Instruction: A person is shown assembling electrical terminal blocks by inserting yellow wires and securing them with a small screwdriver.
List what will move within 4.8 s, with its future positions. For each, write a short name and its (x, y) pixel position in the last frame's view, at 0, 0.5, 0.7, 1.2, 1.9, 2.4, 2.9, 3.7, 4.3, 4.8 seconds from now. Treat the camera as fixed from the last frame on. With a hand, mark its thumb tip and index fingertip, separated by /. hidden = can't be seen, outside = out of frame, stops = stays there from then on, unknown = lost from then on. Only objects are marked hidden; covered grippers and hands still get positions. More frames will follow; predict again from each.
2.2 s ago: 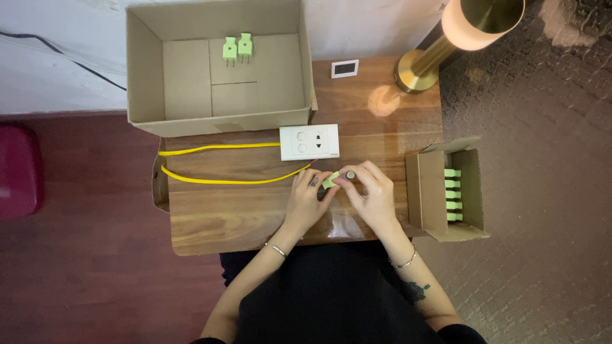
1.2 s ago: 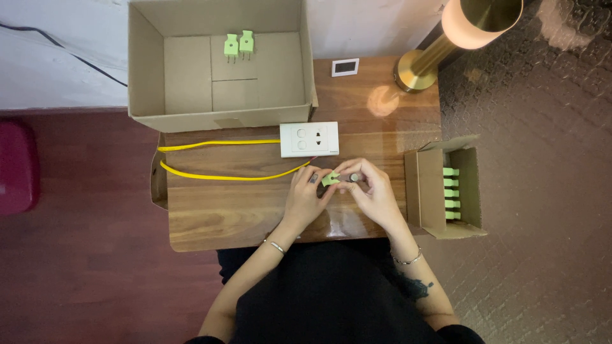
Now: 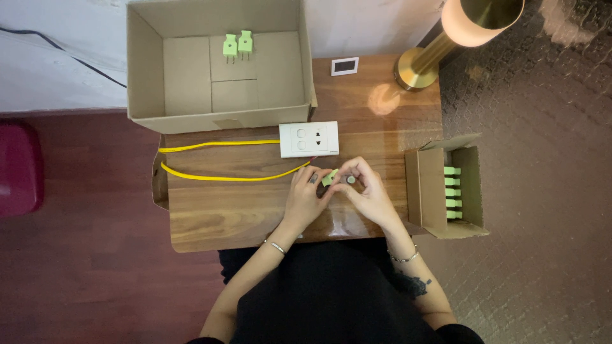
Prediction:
right hand: (331, 186)/(336, 173) (343, 177)/(336, 158) (332, 186)/(338, 175) (338, 185)/(339, 163) (338, 185)/(340, 168) (348, 173)/(334, 164) (337, 181)/(336, 175) (340, 180)/(336, 174) (332, 186)/(339, 174) (348, 176)/(336, 159)

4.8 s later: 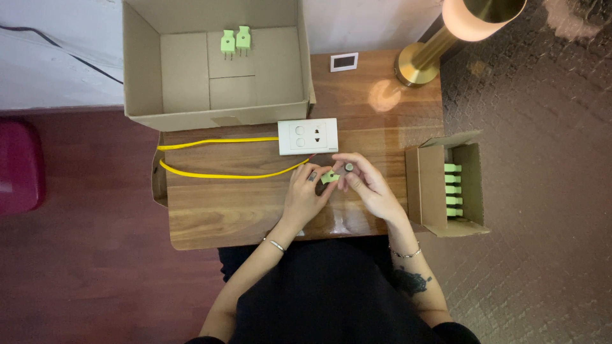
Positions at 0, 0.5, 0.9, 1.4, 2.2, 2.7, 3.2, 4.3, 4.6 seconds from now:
green plug cover: hidden hidden hidden hidden hidden hidden (332, 186) (340, 178) (343, 168)
small clear-handled screwdriver: (346, 169) (349, 171) (346, 170) (348, 171) (368, 146) stops
metal plug prong: hidden hidden hidden hidden (343, 168) (343, 167) hidden hidden (345, 185)
metal plug prong: hidden hidden hidden hidden (346, 172) (346, 173) hidden hidden (345, 190)
left hand: (335, 183)/(330, 171) (336, 183)/(330, 170) (337, 183)/(331, 171) (337, 183)/(329, 170) (337, 183)/(330, 171) (334, 183)/(331, 170) (330, 197)/(334, 180) stops
right hand: (348, 174)/(336, 157) (340, 178)/(337, 171) (341, 179)/(338, 155) (337, 176)/(339, 166) (371, 160)/(372, 158) (363, 168)/(362, 162) (342, 187)/(340, 176) (345, 188)/(347, 172) (348, 175)/(349, 164)

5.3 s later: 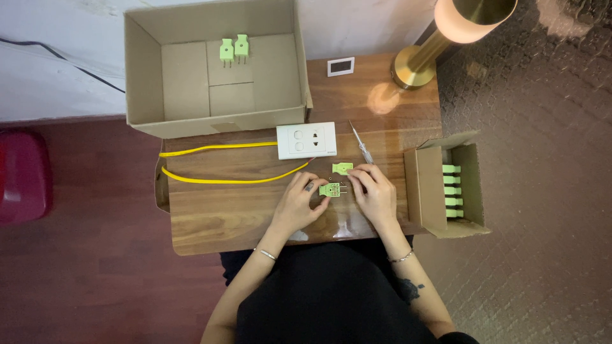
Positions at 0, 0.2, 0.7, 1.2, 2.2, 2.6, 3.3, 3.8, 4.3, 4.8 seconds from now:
metal plug prong: (342, 192) (343, 192) (343, 192) (343, 192) (342, 192) (342, 191) (342, 179) (341, 178) hidden hidden
left hand: (326, 200)/(326, 185) (326, 199)/(327, 185) (326, 199)/(327, 185) (326, 200)/(327, 185) (326, 198)/(326, 184) (326, 199)/(327, 185) (326, 200)/(326, 186) (302, 176)/(306, 170) (307, 178)/(306, 177) (314, 193)/(316, 191)
right hand: (351, 175)/(349, 175) (353, 176)/(349, 176) (347, 187)/(346, 186) (352, 182)/(350, 181) (344, 193)/(344, 191) (345, 191)/(345, 191) (350, 182)/(347, 182) (339, 197)/(339, 185) stops

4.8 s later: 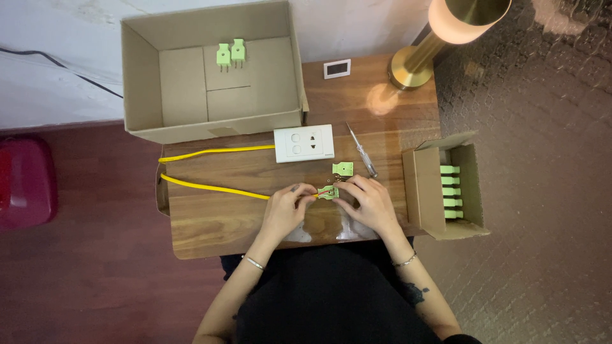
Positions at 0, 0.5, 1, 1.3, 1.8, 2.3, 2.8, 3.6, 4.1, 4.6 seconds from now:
metal plug prong: hidden hidden hidden hidden (341, 182) (341, 182) (338, 187) (337, 194) stops
right hand: (336, 200)/(336, 186) (335, 199)/(337, 187) (334, 199)/(335, 186) (334, 199)/(335, 186) (347, 187)/(346, 183) (349, 184)/(347, 183) (347, 188)/(346, 187) (345, 196)/(341, 199) (350, 181)/(348, 180) (346, 183)/(347, 183)

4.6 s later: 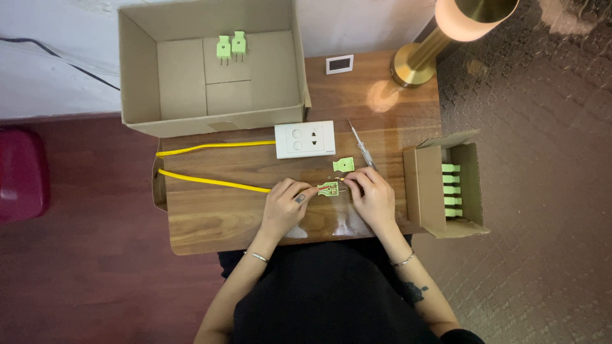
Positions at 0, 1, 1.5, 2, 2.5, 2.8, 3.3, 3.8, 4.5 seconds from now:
green plug cover: (344, 164) (344, 164) (344, 164) (344, 164) (344, 164) (344, 164) (341, 167) (345, 166) (340, 178)
right hand: (346, 180)/(347, 180) (344, 185)/(341, 187) (344, 186)/(340, 187) (336, 189)/(336, 190) (336, 192)/(335, 187) (338, 188)/(336, 184) (347, 176)/(341, 167) (348, 172)/(347, 158) (342, 190)/(342, 171)

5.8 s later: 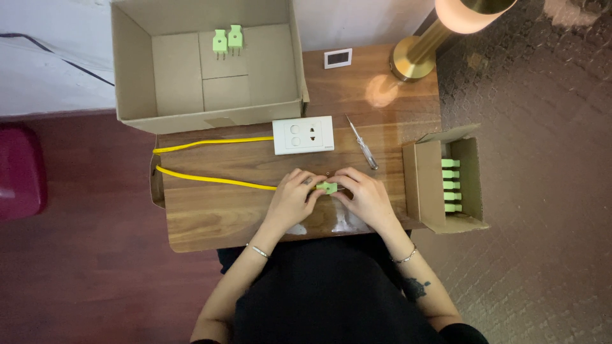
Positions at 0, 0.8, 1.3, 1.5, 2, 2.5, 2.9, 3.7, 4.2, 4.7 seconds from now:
left hand: (324, 190)/(324, 179) (326, 191)/(324, 194) (328, 195)/(324, 198) (328, 193)/(326, 194) (327, 175)/(325, 173) (325, 178)/(319, 175) (326, 190)/(327, 185) (327, 193)/(327, 188) (321, 193)/(324, 191) (322, 189)/(326, 187)

